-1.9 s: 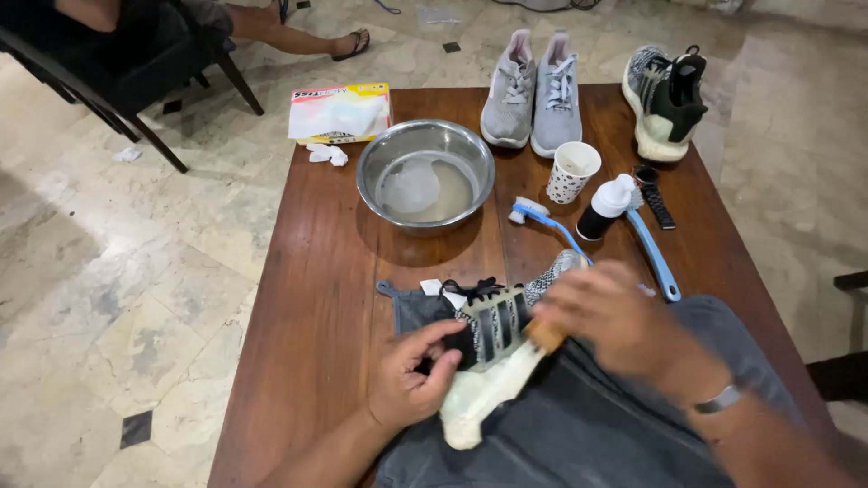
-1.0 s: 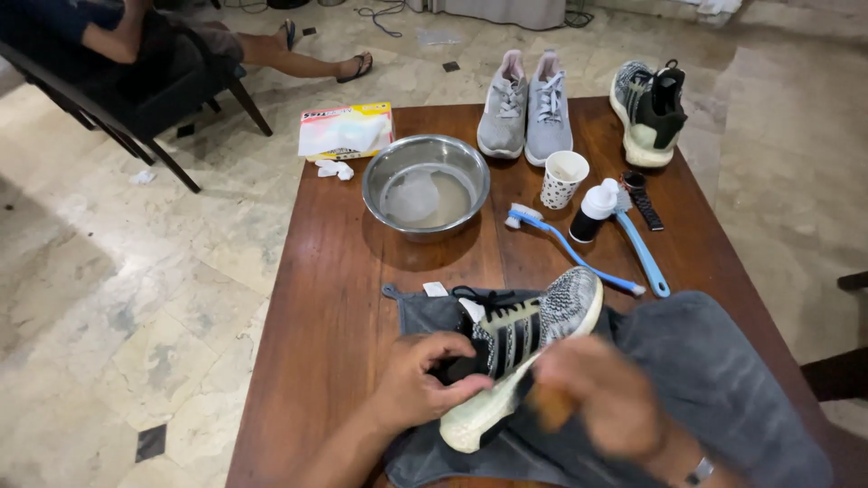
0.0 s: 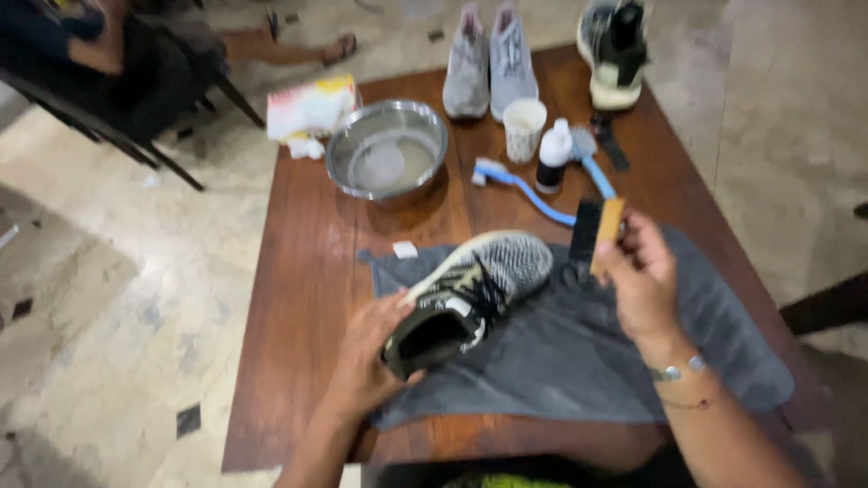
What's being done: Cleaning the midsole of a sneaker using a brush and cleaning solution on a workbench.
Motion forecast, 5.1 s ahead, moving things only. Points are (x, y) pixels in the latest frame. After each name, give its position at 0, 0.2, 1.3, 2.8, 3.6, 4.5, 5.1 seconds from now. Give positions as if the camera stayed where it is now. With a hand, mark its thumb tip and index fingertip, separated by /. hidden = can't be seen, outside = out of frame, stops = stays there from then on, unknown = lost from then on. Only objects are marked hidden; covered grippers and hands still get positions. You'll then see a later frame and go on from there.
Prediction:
black and white knit sneaker: (468, 301) (471, 307) (464, 316) (463, 298) (457, 293) (451, 290) (450, 287)
wooden brush with black bristles: (597, 235) (579, 244) (498, 245) (551, 228) (513, 261) (518, 269) (487, 287)
left hand: (432, 369)/(414, 305) (429, 359)/(418, 307) (398, 360)/(425, 320) (437, 363)/(411, 302) (432, 356)/(408, 295) (432, 355)/(407, 290) (434, 355)/(405, 288)
right hand: (597, 245)/(611, 214) (586, 257)/(605, 215) (511, 269)/(498, 249) (556, 245)/(560, 201) (528, 290)/(520, 267) (529, 288)/(540, 233) (488, 302)/(498, 271)

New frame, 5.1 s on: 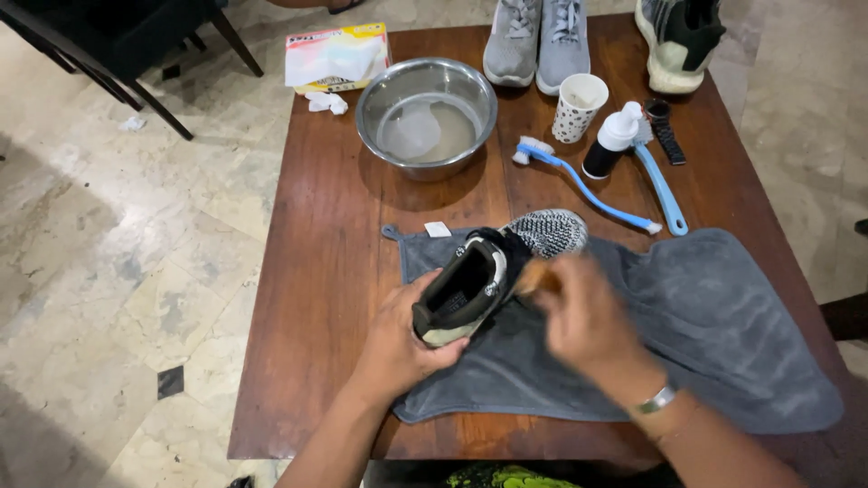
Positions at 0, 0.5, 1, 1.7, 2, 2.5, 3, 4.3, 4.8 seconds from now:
black and white knit sneaker: (491, 275) (494, 270) (496, 266) (496, 266) (496, 265) (496, 266) (491, 270) (529, 304) (536, 322)
wooden brush with black bristles: (530, 278) (491, 329) (461, 357) (571, 245) (453, 369) (503, 326) (563, 226) (490, 338) (454, 414)
left hand: (469, 347)/(441, 271) (468, 343)/(444, 266) (461, 329)/(444, 268) (457, 314)/(444, 264) (454, 314)/(445, 263) (457, 315)/(442, 266) (468, 329)/(445, 268) (468, 387)/(447, 294) (482, 402)/(455, 302)
right hand: (530, 294)/(543, 261) (515, 321)/(497, 308) (471, 339)/(488, 353) (596, 252)/(580, 229) (476, 367)/(451, 351) (533, 322)/(504, 309) (572, 245)/(582, 214) (530, 353)/(482, 339) (449, 424)/(460, 428)

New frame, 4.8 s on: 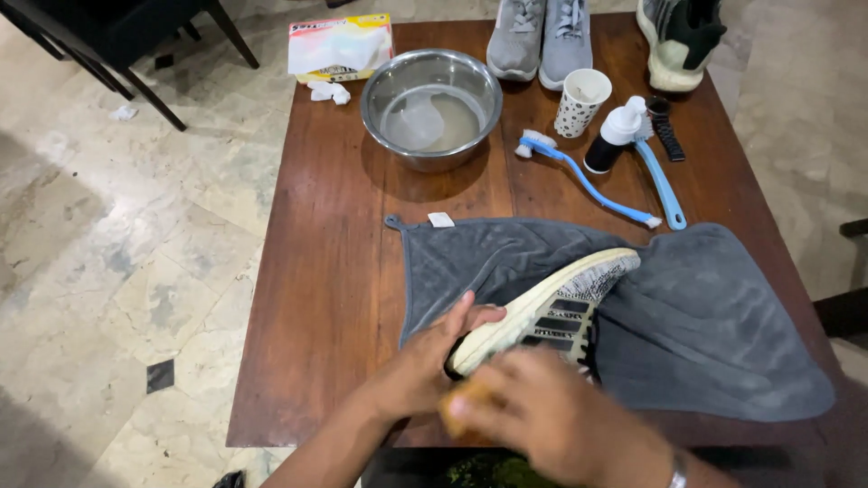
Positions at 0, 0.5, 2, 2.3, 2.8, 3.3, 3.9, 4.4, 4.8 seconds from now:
black and white knit sneaker: (545, 314) (544, 319) (547, 316) (538, 339) (538, 339) (537, 340) (549, 307) (546, 309) (538, 333)
wooden brush with black bristles: (464, 404) (490, 403) (460, 427) (564, 295) (556, 304) (554, 302) (492, 376) (533, 337) (565, 290)
left hand: (490, 393)/(466, 293) (463, 385)/(476, 299) (476, 370)/(483, 309) (474, 385)/(487, 301) (475, 383)/(489, 309) (473, 383)/(494, 310) (464, 377)/(496, 315) (472, 378)/(494, 314) (477, 377)/(501, 323)
right hand: (460, 413)/(469, 419) (521, 409)/(486, 403) (466, 429)/(479, 424) (594, 289)/(577, 276) (583, 296)/(569, 284) (577, 291)/(566, 287) (506, 395)/(508, 399) (562, 365)/(557, 319) (583, 326)/(583, 294)

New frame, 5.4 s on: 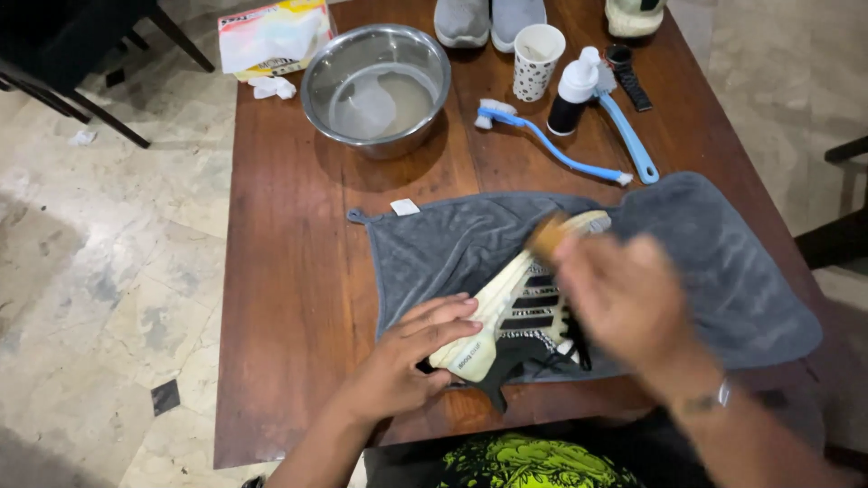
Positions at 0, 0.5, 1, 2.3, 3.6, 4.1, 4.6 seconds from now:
black and white knit sneaker: (518, 309) (521, 306) (516, 305) (503, 301) (515, 292) (472, 246) (466, 245)
wooden brush with black bristles: (548, 237) (618, 201) (549, 278) (559, 272) (644, 237) (612, 271) (519, 282)
left hand: (455, 363)/(477, 329) (456, 368)/(477, 328) (460, 366)/(477, 326) (450, 370)/(464, 317) (454, 368)/(463, 301) (449, 324)/(398, 259) (454, 324)/(409, 280)
right hand: (569, 262)/(557, 257) (626, 220)/(630, 200) (565, 314)/(567, 295) (570, 289)/(560, 275) (667, 245)/(671, 211) (615, 276)/(633, 250) (528, 304)/(527, 259)

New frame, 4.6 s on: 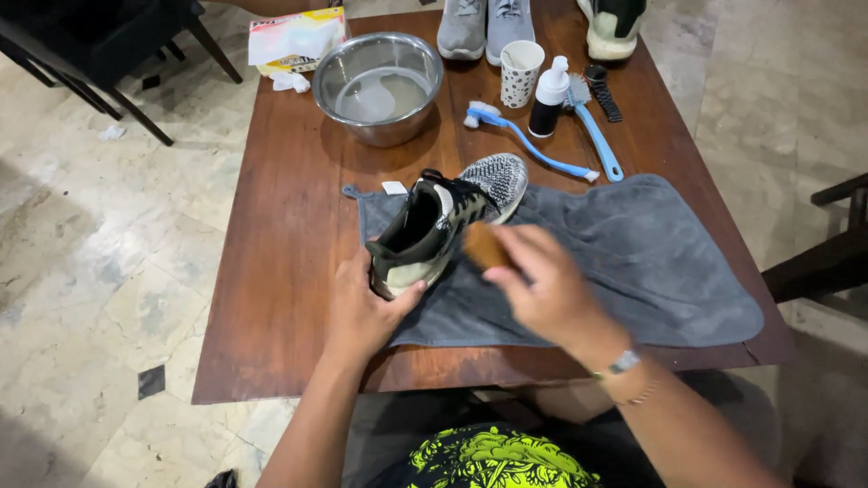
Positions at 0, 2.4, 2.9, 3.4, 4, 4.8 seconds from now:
black and white knit sneaker: (442, 220) (447, 225) (447, 220) (423, 228) (406, 229) (441, 226)
wooden brush with black bristles: (483, 249) (559, 229) stops
left hand: (425, 290)/(388, 247) (420, 291)/(382, 234) (423, 279)/(402, 235) (409, 286)/(382, 248) (392, 288)/(366, 249) (421, 290)/(395, 245)

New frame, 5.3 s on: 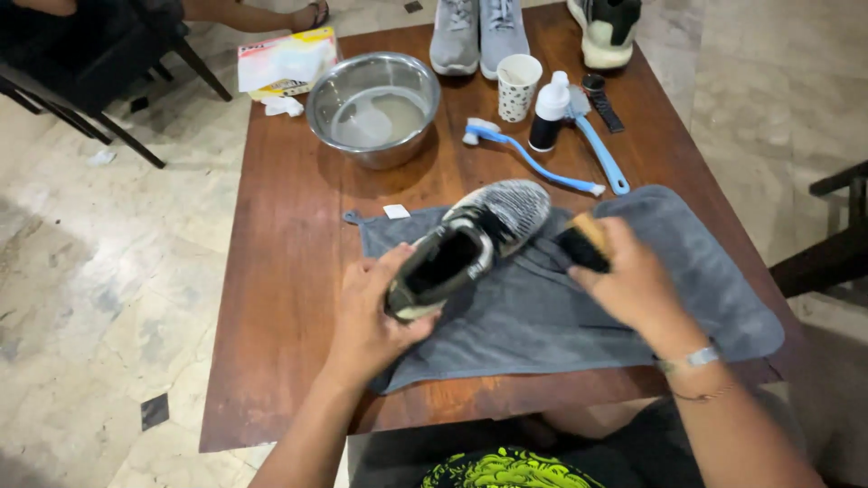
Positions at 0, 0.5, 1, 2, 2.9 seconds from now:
wooden brush with black bristles: (585, 243) (568, 192) (517, 256) (544, 216) (450, 305)
right hand: (572, 271)/(595, 227) (573, 217)/(569, 170) (541, 233)/(549, 179) (526, 240)/(543, 207) (458, 316)/(462, 303)

